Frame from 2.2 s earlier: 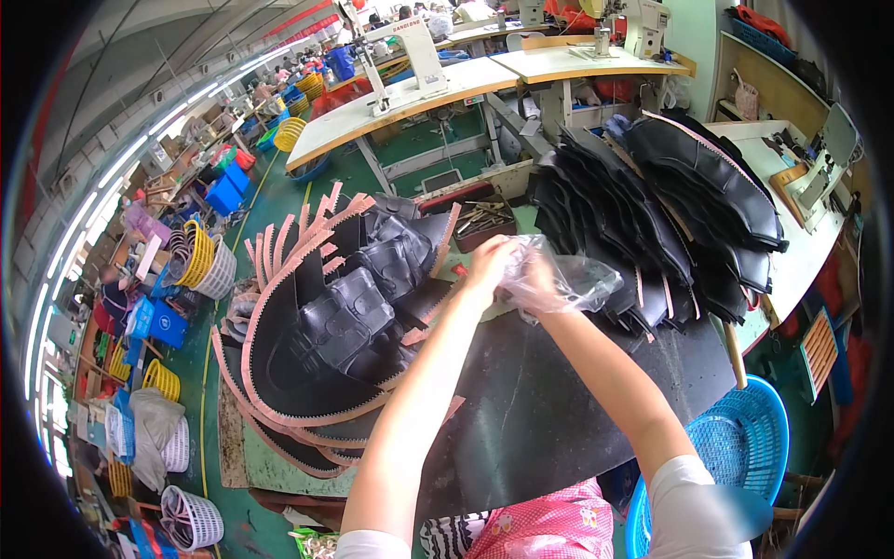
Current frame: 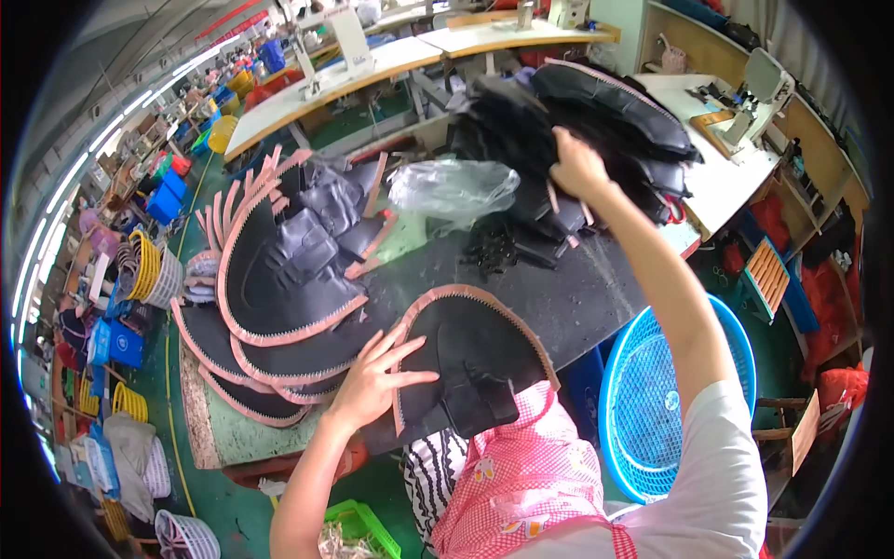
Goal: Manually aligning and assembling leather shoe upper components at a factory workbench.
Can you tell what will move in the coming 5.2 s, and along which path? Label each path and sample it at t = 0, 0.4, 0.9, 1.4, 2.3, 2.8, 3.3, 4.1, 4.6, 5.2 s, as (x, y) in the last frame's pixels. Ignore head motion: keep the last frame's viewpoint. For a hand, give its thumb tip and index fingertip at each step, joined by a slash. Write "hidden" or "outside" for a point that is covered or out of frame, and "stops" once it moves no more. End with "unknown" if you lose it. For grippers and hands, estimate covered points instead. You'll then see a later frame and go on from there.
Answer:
black U-shaped shoe vamp with pink trim: (472, 361) (470, 356) (470, 356) (470, 356) (470, 356) (470, 356) (470, 356) (490, 340) (502, 344) (503, 342)
black leather side panel with zipper: hidden hidden (381, 344) (381, 401) (399, 397) (398, 400) (399, 404) (371, 388) stops
small black zipper slider: hidden hidden hidden hidden (460, 329) (449, 315) (444, 322) (401, 307) stops
left hand: (395, 377)/(433, 376) (373, 362)/(405, 343) (373, 382)/(387, 376) (427, 350)/(427, 303) (437, 334)/(436, 331) (440, 332)/(440, 328) (442, 332)/(440, 328) (417, 339)/(414, 333) (482, 385)/(477, 385) (472, 388)/(474, 377)
right hand: (554, 155)/(558, 127) (572, 143)/(562, 127) (428, 353)/(393, 346) (488, 271)/(491, 259) (464, 331)/(454, 325) (457, 317)/(450, 301) (459, 334)/(450, 307) (482, 356)/(465, 324) (513, 349)/(475, 333) (494, 385)/(478, 371)

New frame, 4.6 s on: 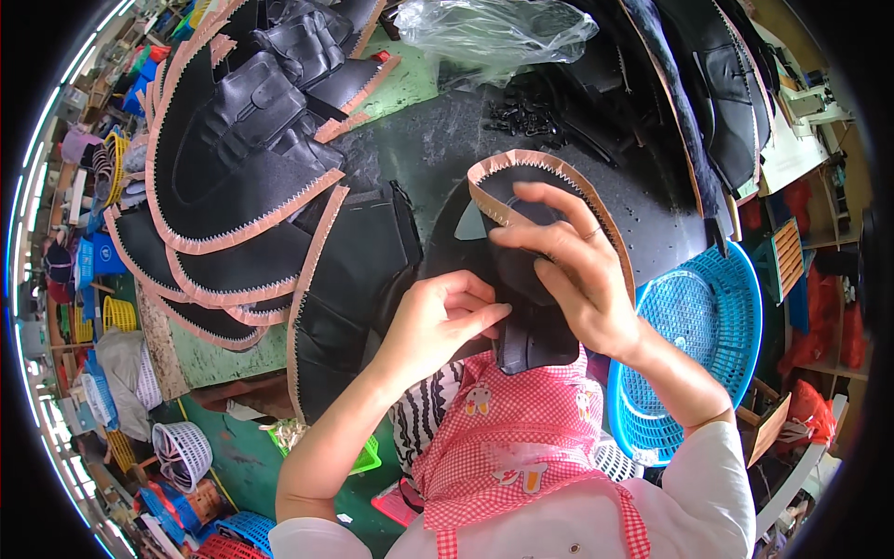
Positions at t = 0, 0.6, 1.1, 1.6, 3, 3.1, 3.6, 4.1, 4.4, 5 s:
black U-shaped shoe vamp with pink trim: (538, 259) (539, 254) (532, 254) (532, 252) (532, 243) stops
black leather side panel with zipper: (349, 293) (349, 293) (353, 298) (356, 296) (389, 322) stops
small black zipper slider: (395, 189) (395, 189) (395, 189) (414, 202) (475, 265) (475, 267) (477, 270) (477, 268) (480, 269) (485, 270)
left hand: (501, 309)/(492, 306) (485, 312)/(490, 296) (372, 189)/(365, 170) (397, 199)/(399, 199) (458, 261)/(463, 256) (458, 263)/(464, 256) (460, 271)/(466, 265) (461, 271)/(466, 265) (467, 270)/(468, 266) (474, 268)/(472, 268)
right hand: (553, 270)/(507, 242) (517, 314)/(500, 292) (512, 315)/(504, 299) (505, 305)/(512, 289) (490, 286)/(500, 269) stops

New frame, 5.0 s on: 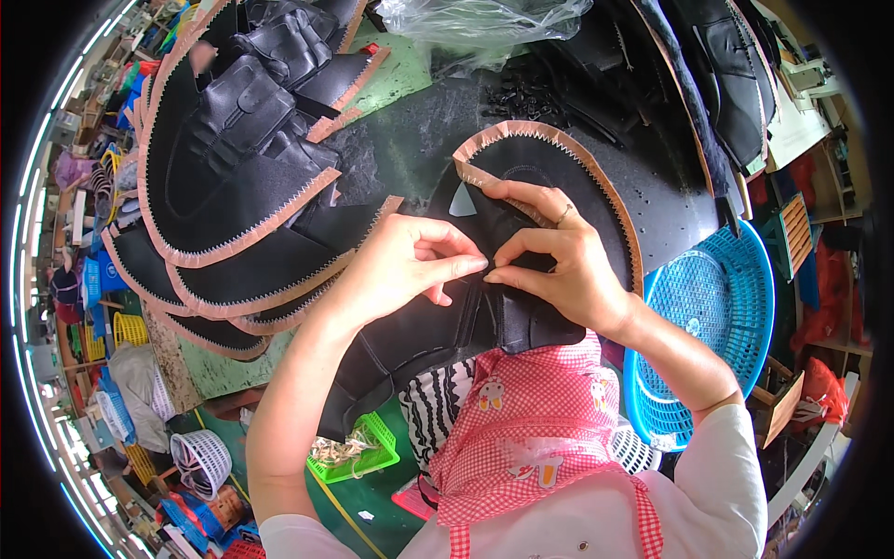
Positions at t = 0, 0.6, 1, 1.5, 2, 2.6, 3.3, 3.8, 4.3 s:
black U-shaped shoe vamp with pink trim: (539, 231) (540, 230) (541, 228) (548, 231) (541, 216) (528, 210) (516, 219) (701, 288) (726, 330)
black leather side panel with zipper: (397, 324) (396, 322) (399, 320) (400, 326) (402, 319) (387, 332) (389, 317) (540, 396) (661, 355)
left hand: (478, 263)/(476, 263) (478, 248)/(475, 259) (479, 249)/(479, 257) (487, 247)/(488, 259) (478, 242)/(476, 247) (464, 222)/(441, 219) (416, 263)/(392, 214) (622, 373)/(613, 322) (287, 100)/(263, 68)
right hand: (499, 281)/(504, 263) (503, 295)/(496, 266) (502, 279)/(500, 259) (513, 294)/(511, 279) (503, 278)/(502, 261) (478, 375)/(479, 366) (568, 240)/(612, 153) (714, 323)/(727, 297) (708, 290)/(710, 277)

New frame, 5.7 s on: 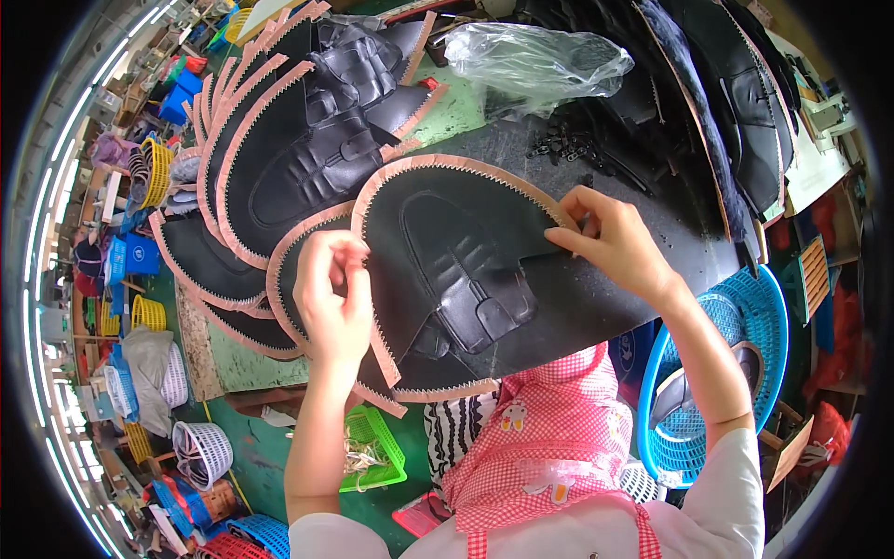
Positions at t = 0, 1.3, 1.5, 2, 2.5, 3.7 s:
black U-shaped shoe vamp with pink trim: (458, 263) (483, 216) stops
black leather side panel with zipper: hidden (350, 257) (410, 263) (409, 269) (411, 294) (426, 328)
left hand: (363, 261)/(357, 249) (257, 245)/(263, 224) (304, 296)/(296, 317) (476, 302)/(487, 251) (444, 282)/(418, 235) (487, 274)/(493, 225)
right hand: (554, 233)/(565, 226) (596, 195)/(597, 183) (588, 190)/(593, 176) (577, 303)/(573, 281) (596, 396)/(598, 384) (581, 300)/(563, 285)

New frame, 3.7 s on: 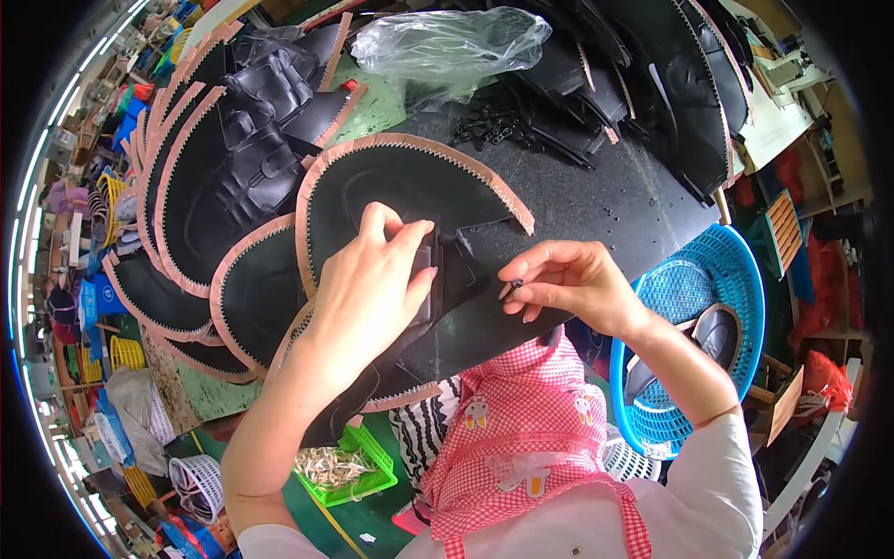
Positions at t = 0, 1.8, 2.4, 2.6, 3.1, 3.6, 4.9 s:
black U-shaped shoe vamp with pink trim: (412, 224) (412, 224) (412, 224) (412, 224) (402, 223) (421, 214) (447, 226)
black leather side panel with zipper: (366, 335) (374, 332) (376, 336) (372, 338) (296, 349) (307, 344) (300, 332)
small black zipper slider: (511, 288) (447, 231) (450, 235) (444, 240) (363, 227) (301, 219) (280, 209)
left hand: (422, 272)/(421, 222) (437, 243)/(437, 237) (440, 241)/(436, 237) (434, 240)/(430, 235) (248, 245)/(248, 239) (297, 237)/(288, 230) (425, 292)/(417, 285)
right hand: (521, 289)/(500, 275) (464, 244)/(456, 210) (465, 246)/(458, 212) (460, 255)/(456, 223) (389, 305)/(367, 266) (397, 266)/(412, 246) (465, 252)/(410, 240)

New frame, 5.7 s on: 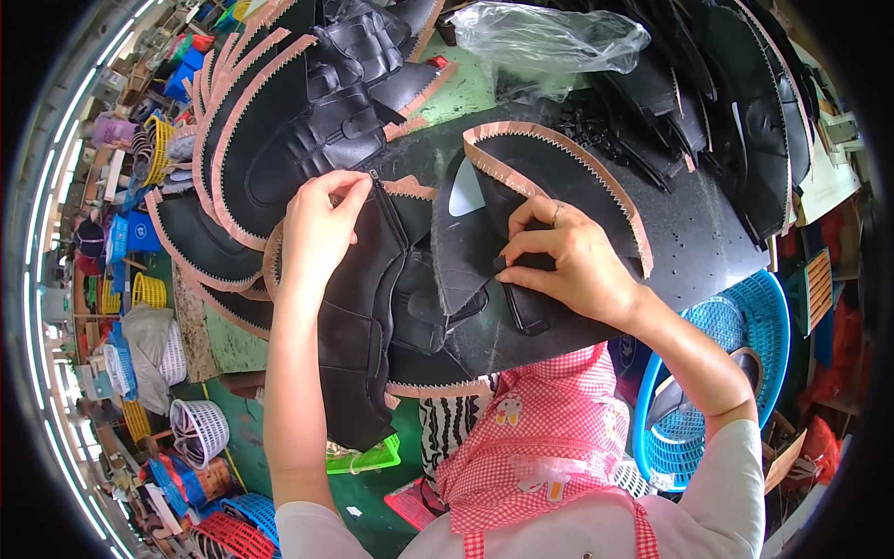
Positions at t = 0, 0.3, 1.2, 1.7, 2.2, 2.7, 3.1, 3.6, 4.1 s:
black U-shaped shoe vamp with pink trim: (534, 224) (537, 219) (561, 210) stops
black leather side panel with zipper: (352, 307) (366, 297) (415, 317) stops
small black zipper slider: (374, 176) (401, 183) (499, 228) (498, 234) (502, 232) (502, 231) (501, 231) (500, 232) hidden
left hand: (363, 182)/(362, 179) (389, 198)/(390, 193) (482, 240)/(484, 232) (481, 239)/(478, 233) (485, 235)/(483, 233) (489, 236)/(487, 235) stops
right hand: (510, 281)/(513, 261) (510, 275)/(514, 257) (527, 247)/(538, 232) (520, 238)/(518, 224) (531, 227)/(528, 214) (525, 229)/(515, 223) (523, 231)/(513, 220) (522, 227)/(517, 216) (510, 236)/(513, 204)

